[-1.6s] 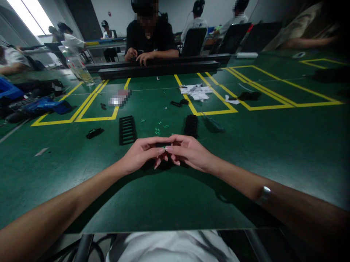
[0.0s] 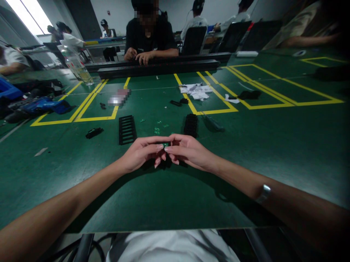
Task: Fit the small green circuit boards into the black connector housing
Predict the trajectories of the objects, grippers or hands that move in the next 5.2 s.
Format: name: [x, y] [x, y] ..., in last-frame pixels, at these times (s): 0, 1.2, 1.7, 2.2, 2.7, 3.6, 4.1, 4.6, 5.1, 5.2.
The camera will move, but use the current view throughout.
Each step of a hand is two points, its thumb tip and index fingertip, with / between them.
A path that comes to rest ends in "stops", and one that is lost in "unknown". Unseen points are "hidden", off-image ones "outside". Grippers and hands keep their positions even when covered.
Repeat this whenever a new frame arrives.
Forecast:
black connector housing with green circuit board: [166, 146] [165, 146] [164, 146] [164, 146] [164, 146] [167, 148] [167, 148] [166, 148] [164, 152] [164, 153]
left hand: [162, 147]/[172, 139] [164, 151]/[173, 140] [165, 151]/[172, 141] [164, 152]/[172, 139] [169, 156]/[173, 141] [173, 163]/[170, 144] [173, 160]/[170, 143] [172, 159]/[170, 138] [175, 166]/[176, 141] [174, 169]/[176, 141]
right hand: [165, 150]/[165, 146] [165, 150]/[165, 148] [165, 150]/[167, 150] [165, 150]/[164, 147] [166, 147]/[166, 149] [165, 153]/[164, 154] [166, 152]/[162, 154] [164, 154]/[165, 157] [163, 159]/[161, 160] [163, 161]/[160, 161]

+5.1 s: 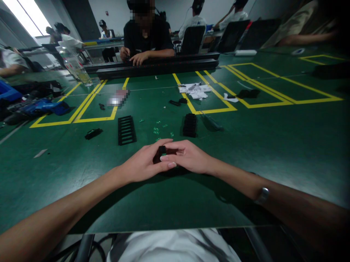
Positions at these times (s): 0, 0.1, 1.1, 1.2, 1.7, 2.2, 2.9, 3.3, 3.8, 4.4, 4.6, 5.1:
left hand: [173, 166]/[175, 141] [173, 169]/[175, 141] [173, 167]/[175, 151] [173, 167]/[175, 151] [173, 171]/[174, 138] [171, 166]/[176, 143] stops
right hand: [161, 160]/[160, 160] [161, 161]/[159, 161] [161, 163]/[161, 165] [161, 163]/[160, 165] [160, 162]/[165, 165] [162, 164]/[166, 165] [162, 165]/[164, 164] [160, 160]/[167, 164] [160, 160]/[167, 164] [160, 160]/[160, 162] stops

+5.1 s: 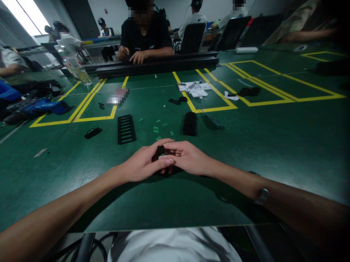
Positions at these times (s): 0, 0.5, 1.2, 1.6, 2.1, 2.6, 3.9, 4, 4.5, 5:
left hand: [171, 163]/[176, 143] [171, 162]/[176, 144] [171, 162]/[172, 136] [167, 155]/[169, 144] stops
right hand: [160, 160]/[162, 162] [160, 159]/[163, 162] [161, 150]/[161, 155] [165, 142]/[164, 152] [166, 140]/[159, 149] [166, 141]/[164, 152] [166, 141]/[161, 151] [166, 141]/[161, 151] [165, 141]/[160, 152] [165, 141]/[159, 148]

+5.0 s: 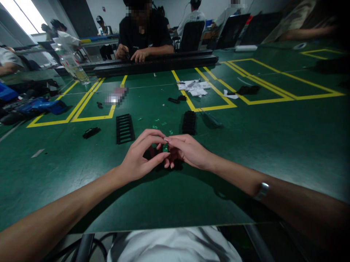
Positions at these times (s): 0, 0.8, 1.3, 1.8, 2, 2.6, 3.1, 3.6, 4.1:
right hand: [164, 140]/[157, 148] [164, 140]/[159, 148] [164, 140]/[163, 150] [163, 147]/[164, 152] [160, 149]/[162, 152] [160, 150]/[162, 152] [160, 152]/[162, 152] [162, 149]/[162, 153] [163, 148]/[162, 151]

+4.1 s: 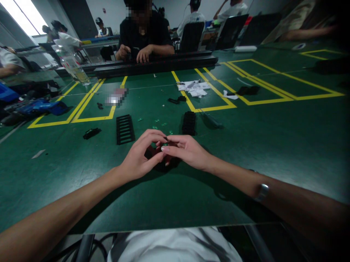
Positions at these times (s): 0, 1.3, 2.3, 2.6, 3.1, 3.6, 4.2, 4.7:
right hand: [162, 149]/[161, 152] [162, 149]/[160, 152] [163, 150]/[162, 155] [163, 150]/[162, 154] [162, 149]/[161, 154] [166, 143]/[162, 153] [166, 139]/[161, 150] [165, 139]/[163, 151]

